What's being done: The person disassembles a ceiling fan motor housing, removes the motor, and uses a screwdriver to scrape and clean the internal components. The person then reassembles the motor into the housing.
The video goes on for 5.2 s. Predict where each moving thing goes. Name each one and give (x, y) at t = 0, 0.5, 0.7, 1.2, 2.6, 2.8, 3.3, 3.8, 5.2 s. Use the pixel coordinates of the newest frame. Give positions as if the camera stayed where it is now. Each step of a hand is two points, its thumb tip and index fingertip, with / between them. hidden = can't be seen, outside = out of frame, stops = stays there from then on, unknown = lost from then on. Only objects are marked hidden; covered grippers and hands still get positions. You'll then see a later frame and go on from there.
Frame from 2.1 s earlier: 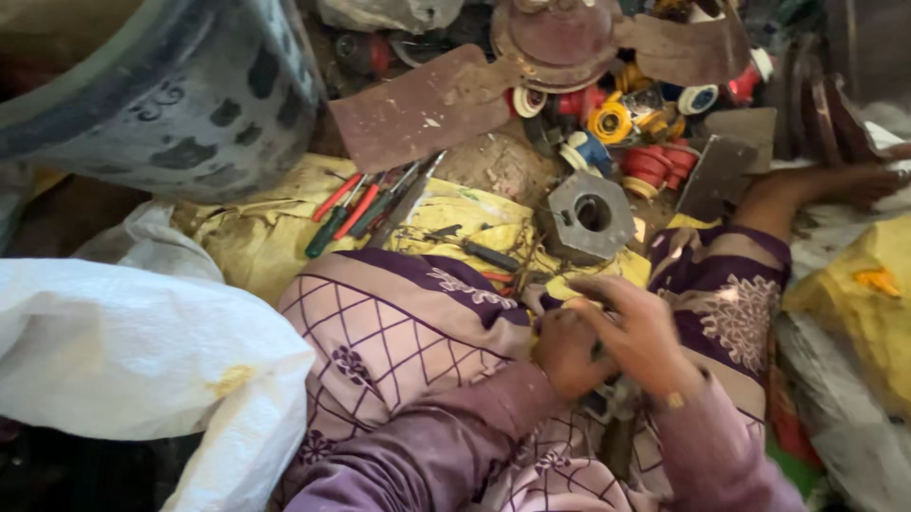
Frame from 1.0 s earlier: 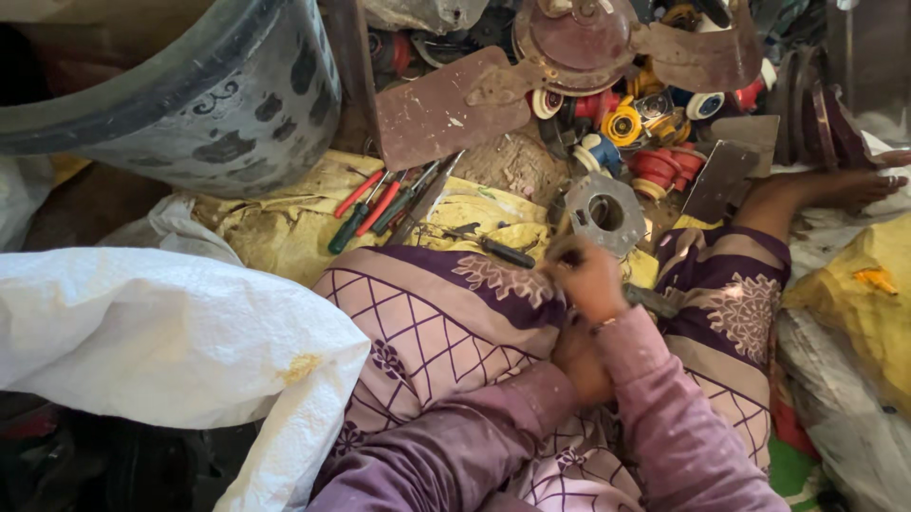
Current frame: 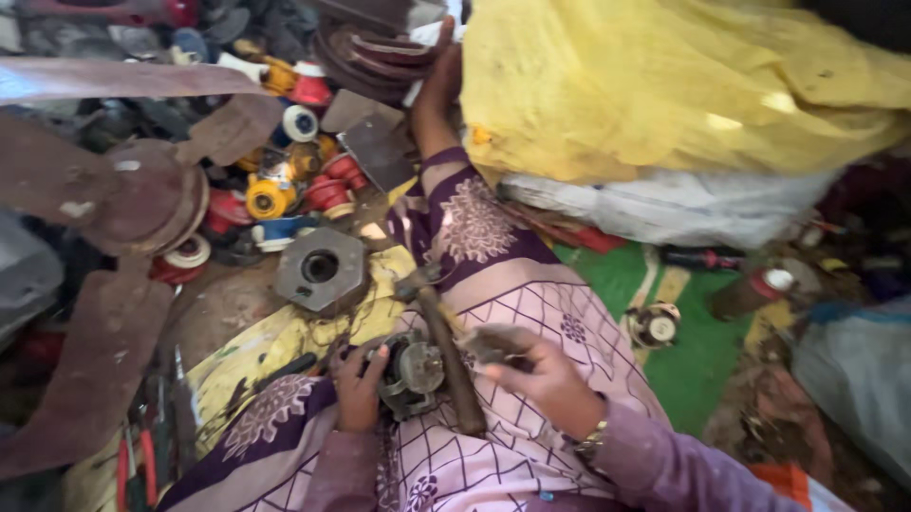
small grey metal motor: (413, 373) (413, 386) (413, 389) (403, 412) (397, 418) (395, 417) (401, 414) (404, 412) (406, 403)
long red screwdriver: hidden hidden hidden (528, 253) (549, 252) (538, 288) (491, 403) (471, 403) (458, 370)
yellow-shaft screwdriver with dark handle: (474, 343) (536, 331) (548, 341) (582, 289) hidden hidden hidden hidden hidden
left hand: (383, 353)/(383, 343) (384, 369)/(383, 358) (361, 380)/(369, 356) (367, 370)/(372, 358) (375, 351)/(389, 367) (373, 347)/(388, 367) (384, 342)/(389, 356) (386, 343)/(393, 354) (385, 341)/(389, 348)
right hand: (486, 374)/(475, 334) (549, 361)/(543, 325) (555, 356)/(540, 338) (589, 305)/(593, 289) (567, 264)/(563, 263) (586, 324)/(581, 316) (551, 420)/(526, 385) (534, 414)/(505, 381) (559, 376)/(481, 342)

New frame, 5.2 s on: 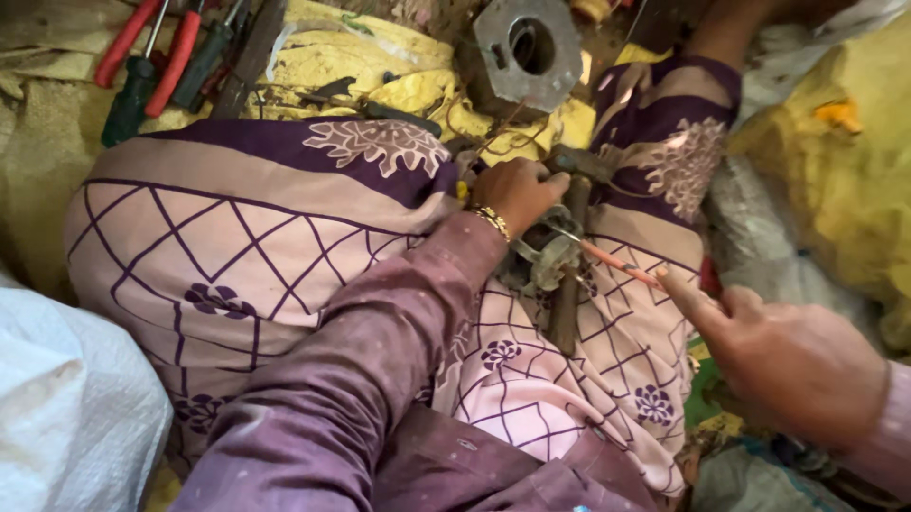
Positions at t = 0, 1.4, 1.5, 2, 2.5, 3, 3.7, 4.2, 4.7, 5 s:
long red screwdriver: (648, 279) (686, 291) (687, 295) (679, 301) (692, 308) (693, 315) (707, 314) (711, 305) (693, 312) (698, 302)
left hand: (567, 180)/(545, 187) (571, 177)/(549, 179) (572, 178)/(550, 176) (574, 169)/(551, 176) (658, 301)/(659, 291) (678, 308)/(683, 294) (681, 307)/(676, 296) (675, 299)/(673, 288) (667, 301)/(666, 294) (655, 288)/(654, 282)
right hand: (729, 368)/(682, 276) (758, 333)/(752, 283) (712, 324)/(710, 290) (721, 328)/(714, 295) (741, 351)/(762, 314) (724, 341)/(737, 313) (719, 360)/(740, 326) (743, 360)/(789, 316) (742, 344)/(745, 321) (742, 342)/(795, 299)

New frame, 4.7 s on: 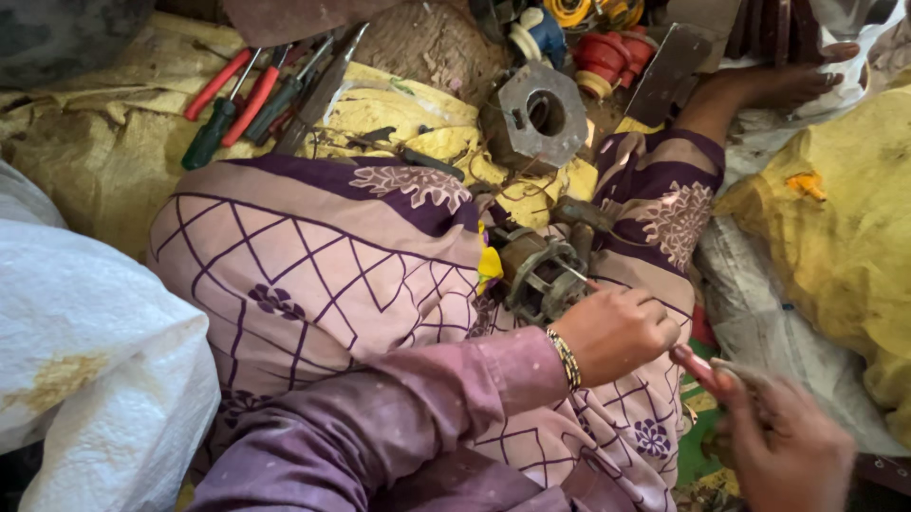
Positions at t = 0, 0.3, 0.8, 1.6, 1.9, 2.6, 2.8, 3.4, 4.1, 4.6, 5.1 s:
long red screwdriver: (679, 353) (683, 341) (679, 344) (684, 337) (685, 334) (519, 78) (520, 79) (524, 84) (530, 85) (532, 92) (538, 91)
left hand: (656, 342)/(655, 336) (645, 330)/(644, 325) (660, 330)/(668, 316) (668, 336)/(677, 308) (662, 326)/(671, 310) (567, 66)/(572, 78) (568, 67)/(571, 79) (568, 69)/(566, 85) (568, 72)/(568, 85) (571, 78)/(563, 99) (579, 78)/(575, 88)
right hand: (724, 386)/(726, 365) (723, 380)/(767, 341) (713, 377)/(726, 351) (712, 379)/(712, 354) (728, 361)/(740, 340) (555, 263)/(570, 257) (554, 260)/(566, 252) (554, 261)/(569, 257) (562, 265)/(572, 258) (561, 260)/(573, 257) (561, 259)/(573, 250)

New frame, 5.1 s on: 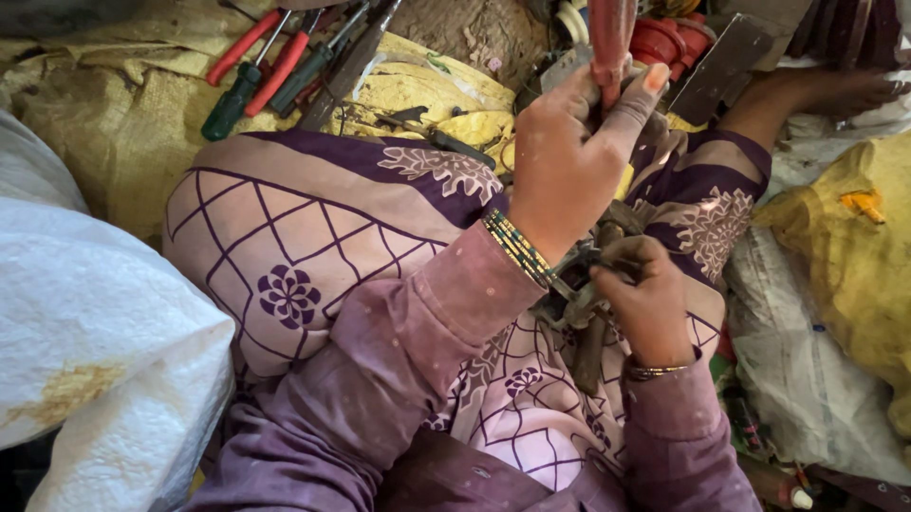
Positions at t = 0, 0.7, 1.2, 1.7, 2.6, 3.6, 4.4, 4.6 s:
long red screwdriver: (609, 85) (591, 182) (600, 190) (597, 190) (597, 195) (612, 189) stops
left hand: (662, 74)/(650, 85) (583, 202)/(572, 200) (587, 205)/(580, 209) (583, 220)/(572, 211) (593, 228)/(573, 214) (592, 212)/(584, 207) stops
right hand: (596, 264)/(609, 255) (589, 269)/(601, 264) (621, 264)/(620, 254) (594, 275)/(604, 264) (592, 276)/(608, 239) (592, 273)/(601, 267) (603, 273)/(606, 258) (587, 271)/(602, 261)

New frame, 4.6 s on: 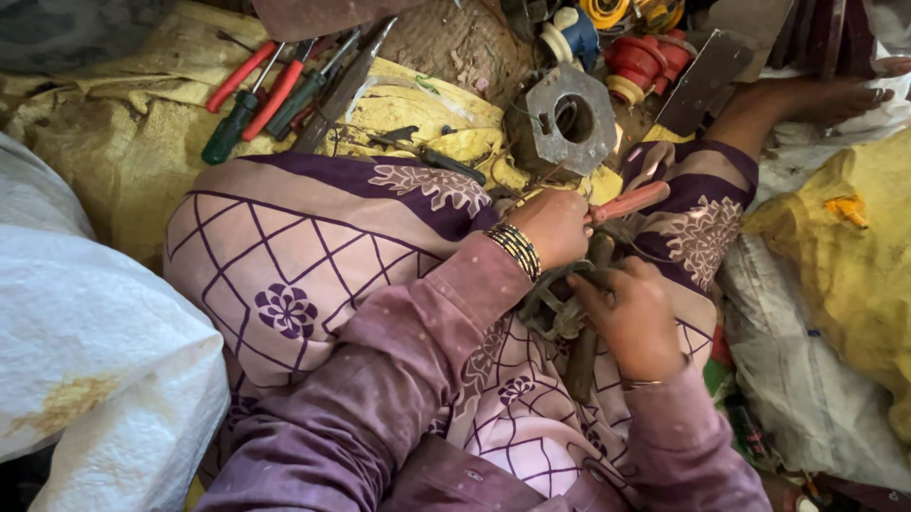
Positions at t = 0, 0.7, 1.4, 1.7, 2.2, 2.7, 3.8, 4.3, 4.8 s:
long red screwdriver: (605, 210) (607, 206) (604, 206) (596, 210) (593, 192) stops
left hand: (585, 231)/(576, 226) (586, 228)/(576, 221) (577, 229)/(575, 220) (575, 227)/(569, 223) (573, 221)/(568, 211) (568, 220)/(563, 213) (568, 218)/(566, 212) (575, 210)/(570, 209) (568, 218)/(568, 212)

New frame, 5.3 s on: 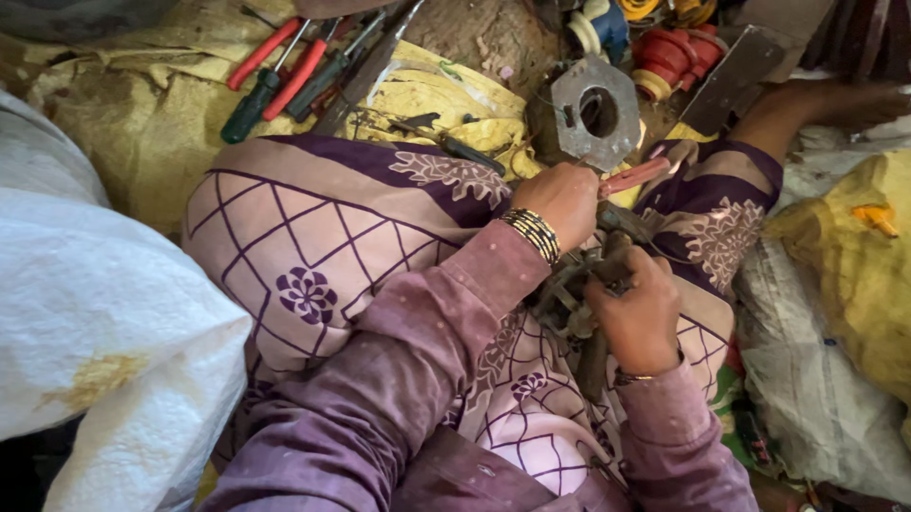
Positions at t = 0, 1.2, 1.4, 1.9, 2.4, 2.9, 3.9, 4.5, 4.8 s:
long red screwdriver: (612, 185) (623, 181) (686, 227) (730, 390) (738, 343) (711, 378) (716, 373) (699, 365) (697, 362)
left hand: (583, 201)/(582, 201) (606, 204)/(595, 198) (640, 248)/(662, 240) (663, 309)/(726, 240) (592, 294)/(583, 250) (592, 292)/(591, 265) (582, 297)/(574, 256) (577, 290)/(572, 244) (577, 282)/(570, 245)
right hand: (594, 283)/(608, 272) (651, 300)/(661, 284) (701, 345)/(742, 310) (693, 427)/(684, 414) (695, 374)/(695, 364) (718, 429)/(737, 395) (752, 405)/(735, 382) (728, 393)/(722, 379) (724, 389)/(719, 378)

